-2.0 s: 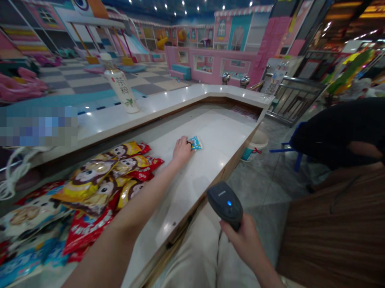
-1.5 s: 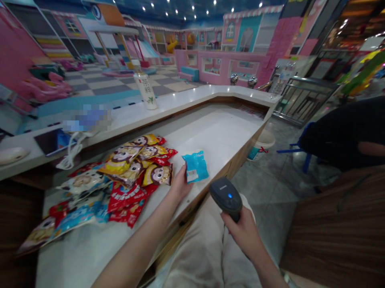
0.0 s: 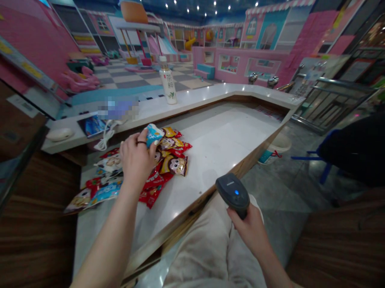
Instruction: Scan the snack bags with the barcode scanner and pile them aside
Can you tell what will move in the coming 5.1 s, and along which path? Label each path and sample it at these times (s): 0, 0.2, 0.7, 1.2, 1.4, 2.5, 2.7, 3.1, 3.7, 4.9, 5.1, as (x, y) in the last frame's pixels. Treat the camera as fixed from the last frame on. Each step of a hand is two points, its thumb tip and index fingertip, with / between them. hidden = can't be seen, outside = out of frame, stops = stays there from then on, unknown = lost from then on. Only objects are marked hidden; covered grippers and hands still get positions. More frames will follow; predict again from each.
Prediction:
dark gray barcode scanner: (233, 194) (233, 194) (228, 215) (218, 220) (217, 219) (234, 207) (232, 205) (218, 203) (217, 201) stops
small blue snack bag: (153, 135) (149, 142) (143, 146) (143, 146) (143, 146) (183, 162) (200, 169) stops
left hand: (158, 146)/(150, 133) (155, 149)/(144, 134) (192, 210)/(192, 188) (191, 208)/(191, 188) (191, 209)/(191, 188) (172, 157)/(177, 157) (195, 165)/(196, 165) (198, 166)/(200, 163) (199, 168)/(199, 162) unknown
right hand: (230, 208)/(229, 208) (230, 208)/(229, 209) (227, 229)/(226, 229) (219, 238)/(215, 235) (220, 237)/(217, 235) (231, 225)/(230, 221) (230, 222)/(228, 220) (218, 222)/(214, 213) (217, 217)/(213, 210) (217, 214)/(213, 204) (218, 214)/(215, 207)

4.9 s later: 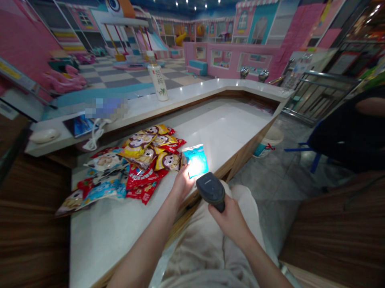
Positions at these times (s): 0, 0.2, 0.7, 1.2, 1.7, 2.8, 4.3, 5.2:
dark gray barcode scanner: (211, 190) (212, 191) (231, 192) (232, 192) (226, 194) (215, 187) (229, 186) (225, 189)
small blue snack bag: (196, 162) (196, 162) (213, 142) (227, 127) stops
yellow snack bag: (168, 162) (168, 162) (168, 162) (168, 162) (177, 163) (193, 167) (215, 123) (215, 123)
yellow snack bag: (137, 144) (137, 144) (137, 144) (137, 144) (137, 144) (137, 144) (137, 144) (172, 146)
right hand: (211, 205)/(207, 196) (212, 205)/(209, 199) (228, 205)/(226, 205) (229, 206)/(227, 205) (223, 208)/(221, 207) (215, 203)/(211, 199) (227, 197)/(224, 196) (223, 204)/(220, 202)

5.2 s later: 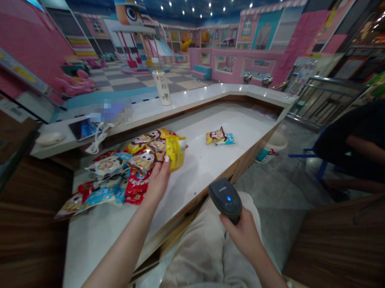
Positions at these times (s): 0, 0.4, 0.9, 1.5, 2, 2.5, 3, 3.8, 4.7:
dark gray barcode scanner: (226, 199) (219, 196) (217, 189) (219, 191) (234, 194) (229, 192) (225, 197) (216, 194) (209, 194)
yellow snack bag: (173, 152) (193, 164) (195, 165) (195, 165) (218, 142) stops
yellow snack bag: (157, 146) (157, 146) (157, 146) (157, 146) (157, 146) (157, 146) (163, 144) (195, 164) (194, 164)
left hand: (167, 158)/(169, 151) (189, 166)/(192, 162) (192, 169)/(194, 162) (192, 169)/(194, 163) (217, 152)/(220, 141) (218, 154)/(218, 139) (170, 150)/(169, 142) (192, 164)/(191, 160) (190, 163)/(191, 158)
right hand: (223, 215)/(220, 212) (217, 210)/(215, 205) (215, 204)/(212, 198) (218, 205)/(214, 198) (230, 207)/(228, 202) (227, 205)/(223, 200) (223, 212)/(220, 208) (215, 209)/(212, 203) (210, 209)/(206, 202)

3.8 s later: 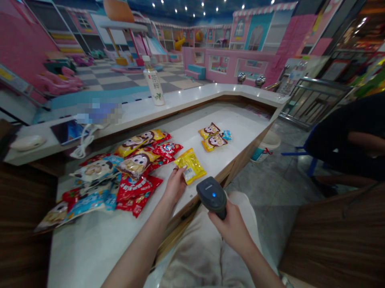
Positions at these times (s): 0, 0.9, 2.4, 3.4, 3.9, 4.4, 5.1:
dark gray barcode scanner: (212, 196) (206, 196) (220, 198) (210, 199) (205, 200) (206, 200) (228, 196)
yellow snack bag: (190, 166) (189, 166) (213, 129) stops
yellow snack bag: (138, 163) (138, 163) (143, 156) (189, 172) (189, 170) (190, 170) (203, 137)
left hand: (187, 167)/(186, 161) (185, 165)/(186, 159) (162, 163)/(154, 150) (191, 171)/(190, 165) (184, 166)/(190, 163) (184, 167)/(191, 166) (216, 143)/(210, 130)
right hand: (212, 212)/(209, 206) (206, 213)/(202, 205) (218, 213)/(215, 209) (210, 215)/(207, 209) (206, 217)/(201, 208) (206, 218)/(202, 209) (227, 209)/(223, 204)

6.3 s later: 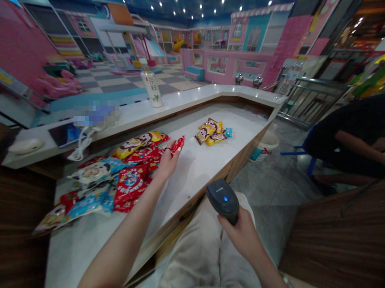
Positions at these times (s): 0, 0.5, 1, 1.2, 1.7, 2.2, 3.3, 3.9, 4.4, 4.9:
dark gray barcode scanner: (223, 199) (214, 197) (216, 193) (217, 194) (228, 194) (229, 194) (221, 199) (208, 193) (211, 193) (224, 193)
small red snack bag: (177, 146) (191, 169) (191, 170) (191, 170) (210, 139) (210, 142) stops
yellow snack bag: (129, 146) (129, 146) (129, 146) (129, 146) (129, 146) (129, 146) (185, 166) (186, 169) (188, 170) (203, 130)
left hand: (180, 150)/(178, 142) (187, 170)/(193, 166) (188, 171)/(193, 166) (188, 171)/(193, 167) (211, 147)/(210, 135) (204, 147)/(200, 135) (179, 163)/(185, 162) (189, 171)/(190, 167) (190, 173)/(190, 168) (206, 137)/(201, 126)
right hand: (221, 216)/(217, 210) (212, 212)/(209, 207) (214, 209)/(212, 205) (215, 210)/(212, 205) (225, 208)/(223, 206) (226, 208)/(225, 207) (218, 213)/(217, 211) (207, 208)/(204, 201) (209, 207)/(206, 201) (221, 206)/(220, 205)

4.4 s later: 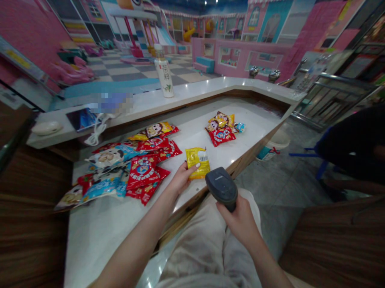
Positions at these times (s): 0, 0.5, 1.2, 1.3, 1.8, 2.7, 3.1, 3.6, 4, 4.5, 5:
dark gray barcode scanner: (222, 187) (235, 189) (231, 188) (230, 189) (231, 191) (211, 194) (214, 194) (232, 193) (233, 188) (231, 189) (227, 195)
yellow snack bag: (198, 162) (215, 124) (220, 126) stops
yellow snack bag: (156, 130) (156, 130) (156, 130) (162, 126) (178, 119) (194, 157) (194, 158) (219, 133) (220, 130) (213, 139) (213, 139)
small red snack bag: (174, 129) (174, 129) (174, 129) (174, 129) (174, 129) (174, 129) (174, 129) (174, 129) (174, 129) (173, 128) (186, 135)
left hand: (200, 166)/(200, 161) (217, 131)/(213, 119) (180, 133)/(172, 119) (170, 135)/(161, 121) (178, 128)/(174, 119) (192, 157)/(196, 153) (191, 157)/(196, 153) (226, 145)/(217, 128) (228, 141)/(220, 124) (179, 132)/(172, 130) (191, 139)/(183, 130)
right hand: (219, 201)/(216, 194) (232, 201)/(230, 200) (229, 200)/(226, 198) (227, 201)/(225, 198) (227, 205)/(225, 202) (210, 210)/(207, 202) (213, 210)/(210, 203) (230, 205)/(227, 201) (230, 200)/(228, 198) (228, 200)/(226, 200) (224, 209)/(221, 206)

